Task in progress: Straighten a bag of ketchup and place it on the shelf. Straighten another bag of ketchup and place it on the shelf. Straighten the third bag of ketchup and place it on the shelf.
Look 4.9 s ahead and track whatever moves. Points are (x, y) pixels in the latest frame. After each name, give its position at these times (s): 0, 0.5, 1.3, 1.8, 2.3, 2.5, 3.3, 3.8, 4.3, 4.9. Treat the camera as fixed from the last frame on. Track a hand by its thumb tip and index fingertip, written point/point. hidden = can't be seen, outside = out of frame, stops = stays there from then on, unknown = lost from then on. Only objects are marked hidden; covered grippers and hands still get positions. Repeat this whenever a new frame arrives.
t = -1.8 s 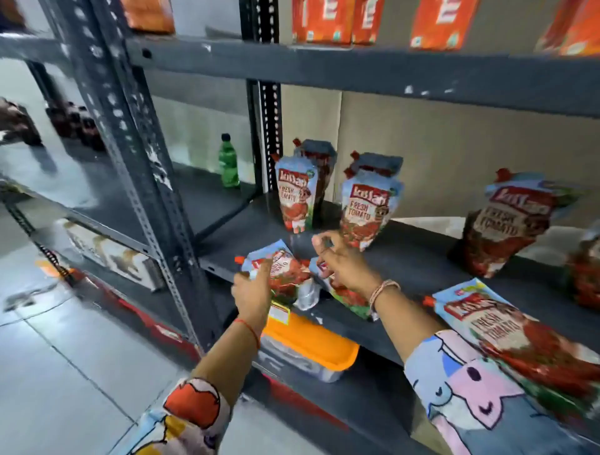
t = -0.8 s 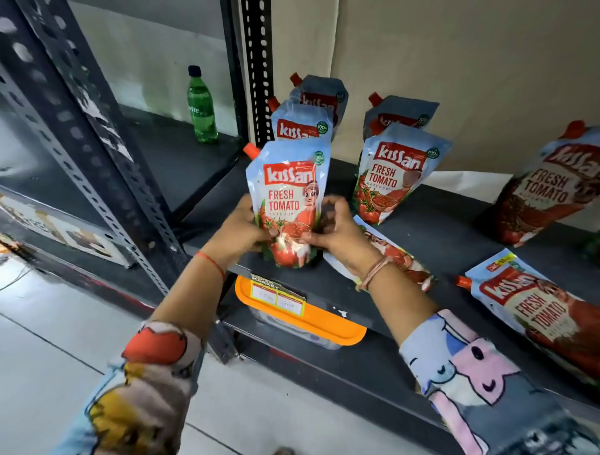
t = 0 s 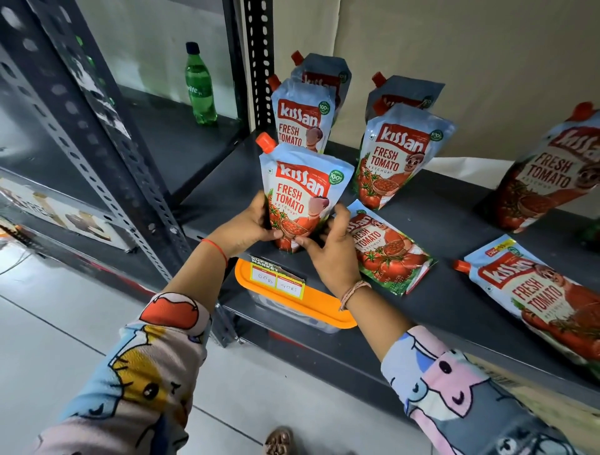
small Kissan ketchup pouch: (384, 250) (379, 249) (395, 207) (381, 216) (381, 217) (383, 224) stops
large Kissan ketchup pouch: (539, 296) (539, 296) (539, 296) (539, 296) (539, 296) (539, 296) (542, 303) outside outside outside
left hand: (283, 239)/(281, 193) (367, 266)/(365, 274) (377, 262)/(359, 219) (354, 265)/(339, 225) (333, 275)/(329, 244) (385, 305)/(384, 271) outside/(541, 314) outside (588, 363)/(582, 293) outside
right hand: (297, 239)/(327, 206) (382, 240)/(389, 238) (379, 255)/(396, 225) (361, 265)/(378, 246) (371, 268)/(396, 246) (426, 290)/(444, 263) outside/(586, 313) outside (598, 373)/outside outside

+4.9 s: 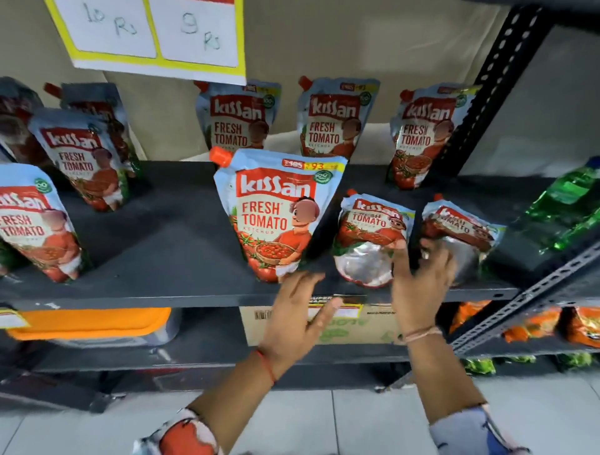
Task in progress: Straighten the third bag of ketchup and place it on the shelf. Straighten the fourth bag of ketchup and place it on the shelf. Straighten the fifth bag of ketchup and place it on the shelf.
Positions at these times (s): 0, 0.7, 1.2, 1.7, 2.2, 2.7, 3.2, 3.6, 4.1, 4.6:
large Kissan ketchup pouch: (371, 239) (366, 252) (386, 199) (371, 220) (366, 218) (380, 218) stops
large Kissan ketchup pouch: (459, 239) (459, 239) (459, 239) (459, 239) (459, 239) (466, 241) (471, 257) (466, 212) (457, 219) (495, 217)
left hand: (338, 295)/(323, 273) (363, 247)/(372, 251) (368, 258)/(352, 216) (358, 283)/(336, 235) (349, 280)/(334, 234) (451, 225)/(419, 232) (478, 253)/(472, 257) (455, 265)/(430, 217) (442, 275)/(416, 227) (477, 274)/(452, 225)
right hand: (397, 240)/(415, 240) (375, 249)/(371, 252) (376, 258)/(395, 222) (365, 284)/(381, 238) (364, 279)/(384, 239) (477, 237)/(475, 258) (477, 248)/(464, 247) (461, 250)/(480, 214) (445, 283)/(463, 240) (478, 273)/(497, 243)

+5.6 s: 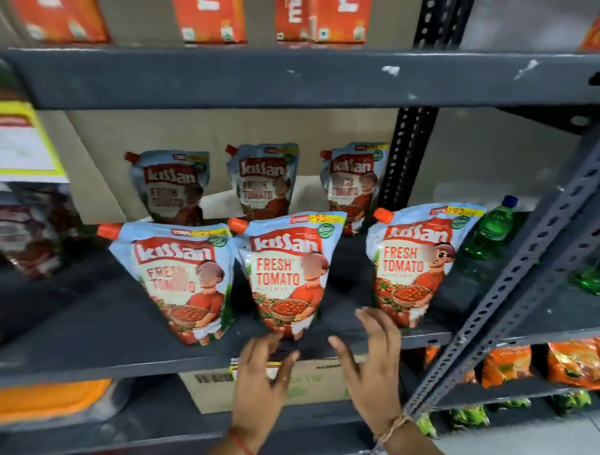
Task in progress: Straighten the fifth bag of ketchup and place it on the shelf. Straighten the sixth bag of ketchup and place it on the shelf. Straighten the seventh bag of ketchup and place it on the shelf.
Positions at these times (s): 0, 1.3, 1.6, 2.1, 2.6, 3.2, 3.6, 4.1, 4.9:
large Kissan ketchup pouch: (180, 280) (131, 282) (120, 286) stops
large Kissan ketchup pouch: (289, 273) (289, 273) (289, 273) (282, 272) (272, 272) (277, 278) stops
left hand: (299, 354)/(287, 337) (138, 336)/(111, 303) (220, 368)/(211, 340) (282, 325)/(267, 284) (266, 324)/(254, 285) (191, 365)/(193, 344) (49, 377)/(27, 361) outside outside
right hand: (334, 336)/(352, 309) (147, 342)/(171, 302) (278, 335)/(317, 318) (279, 333)/(295, 290) (269, 328)/(284, 290) (237, 368)/(269, 337) (82, 399)/(117, 356) outside outside/(24, 310)

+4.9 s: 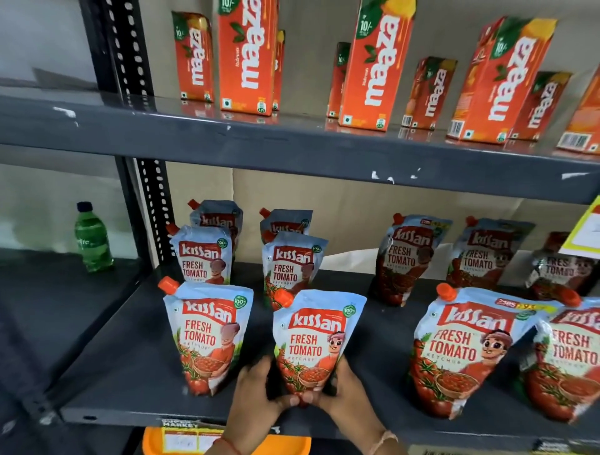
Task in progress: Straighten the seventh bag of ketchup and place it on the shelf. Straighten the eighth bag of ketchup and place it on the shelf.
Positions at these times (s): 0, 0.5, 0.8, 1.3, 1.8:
small Kissan ketchup pouch: (206, 336) (206, 336) (206, 336) (195, 333) (179, 336)
left hand: (301, 392)/(276, 347) (296, 397)/(274, 352) (235, 395)/(209, 370) (206, 389)/(181, 341) (200, 406)/(175, 386)
right hand: (298, 399)/(314, 353) (292, 404)/(309, 362) (266, 426)/(281, 393) (203, 385)/(209, 356) (244, 414)/(263, 383)

